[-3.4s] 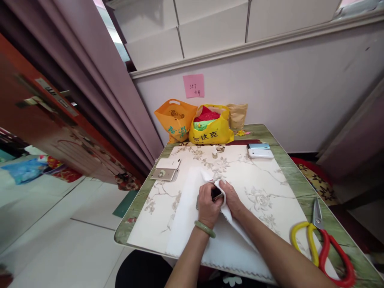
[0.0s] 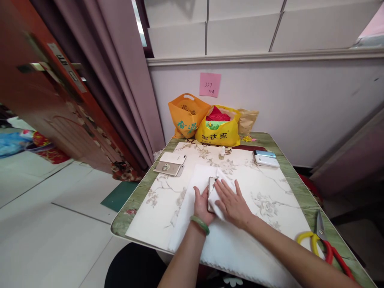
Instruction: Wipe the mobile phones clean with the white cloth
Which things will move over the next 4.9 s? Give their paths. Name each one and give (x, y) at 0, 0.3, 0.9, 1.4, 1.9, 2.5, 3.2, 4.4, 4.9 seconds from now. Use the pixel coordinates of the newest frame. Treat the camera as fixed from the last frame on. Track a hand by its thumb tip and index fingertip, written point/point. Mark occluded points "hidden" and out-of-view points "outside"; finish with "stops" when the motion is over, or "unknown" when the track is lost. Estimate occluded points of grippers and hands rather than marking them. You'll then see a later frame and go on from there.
silver keypad mobile phone: (212, 194) (211, 205) (218, 194) (219, 195) (222, 201) (225, 208) (228, 204) hidden (223, 202)
white cloth: (222, 224) (220, 223) (227, 222) (228, 223) (222, 226) (230, 227) (234, 226) (226, 223) (229, 225)
left hand: (198, 185)/(214, 182) (200, 184)/(216, 182) (215, 188)/(218, 184) (221, 192)/(220, 187) (219, 191)/(221, 186) (226, 195)/(226, 187) (234, 203)/(231, 192) unknown
right hand: (217, 201)/(213, 184) (210, 196)/(204, 182) (236, 178)/(229, 178) (238, 177)/(239, 179) (215, 201)/(214, 185) (223, 179)/(220, 181) (230, 174)/(224, 179) (219, 200)/(207, 194) (234, 178)/(224, 174)

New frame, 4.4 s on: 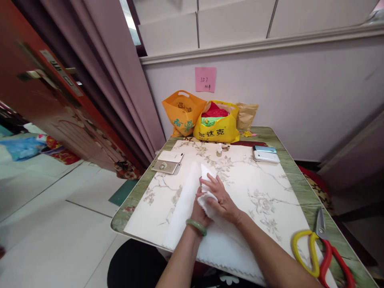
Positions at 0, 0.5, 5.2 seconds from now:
right hand: (209, 200)/(198, 193) (226, 176)/(218, 173) (226, 182)/(216, 176)

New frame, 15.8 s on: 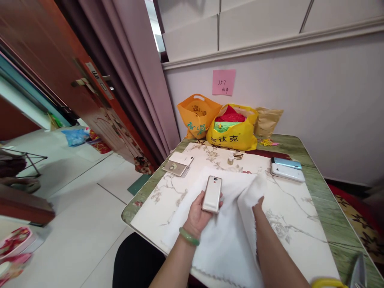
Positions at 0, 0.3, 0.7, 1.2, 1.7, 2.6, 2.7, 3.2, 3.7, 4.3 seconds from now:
silver keypad mobile phone: (212, 194) (211, 194) (208, 199) (206, 206) (207, 202) (208, 195) (206, 193) (203, 192) (196, 243) (187, 212)
white cloth: (227, 228) (230, 228) (214, 228) (219, 228) (219, 232) (223, 225) (224, 226) (233, 232) (231, 231) (235, 234)
left hand: (205, 190)/(213, 186) (205, 190)/(214, 187) (198, 196)/(206, 193) (207, 192)/(213, 188) (201, 197)/(205, 190) (203, 191)/(209, 189) (201, 190)/(207, 187) (198, 190)/(204, 185) (190, 236)/(198, 228) (183, 210)/(188, 202)
right hand: (258, 180)/(246, 174) (254, 178)/(244, 172) (213, 198)/(210, 182) (208, 193)/(211, 178) (203, 213)/(198, 197) (240, 236)/(246, 229) (245, 242)/(249, 240) (284, 251)/(291, 264) (221, 186)/(226, 176) (237, 196)/(238, 190)

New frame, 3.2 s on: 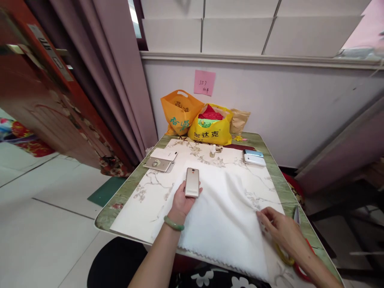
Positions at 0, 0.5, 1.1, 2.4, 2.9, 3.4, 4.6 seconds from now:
silver keypad mobile phone: (192, 182) (192, 227) (179, 202) (188, 195) (194, 190) (192, 192) (200, 183)
white cloth: (217, 216) (215, 217) (219, 217) (207, 214) (209, 206) stops
small beige trinket: (212, 153) (212, 153) (212, 153) (212, 153) (211, 159) (203, 155) (205, 152)
left hand: (188, 180)/(192, 176) (187, 221)/(191, 214) (176, 200)/(179, 193) (185, 195)/(188, 187) (192, 188)/(192, 184) (188, 189)/(188, 186) (197, 182)/(200, 177)
right hand: (259, 214)/(263, 222) (208, 175)/(211, 167) (222, 182)/(222, 177) (210, 197)/(215, 183) (210, 160)/(213, 161) (203, 154)/(205, 153) (233, 252)/(237, 237)

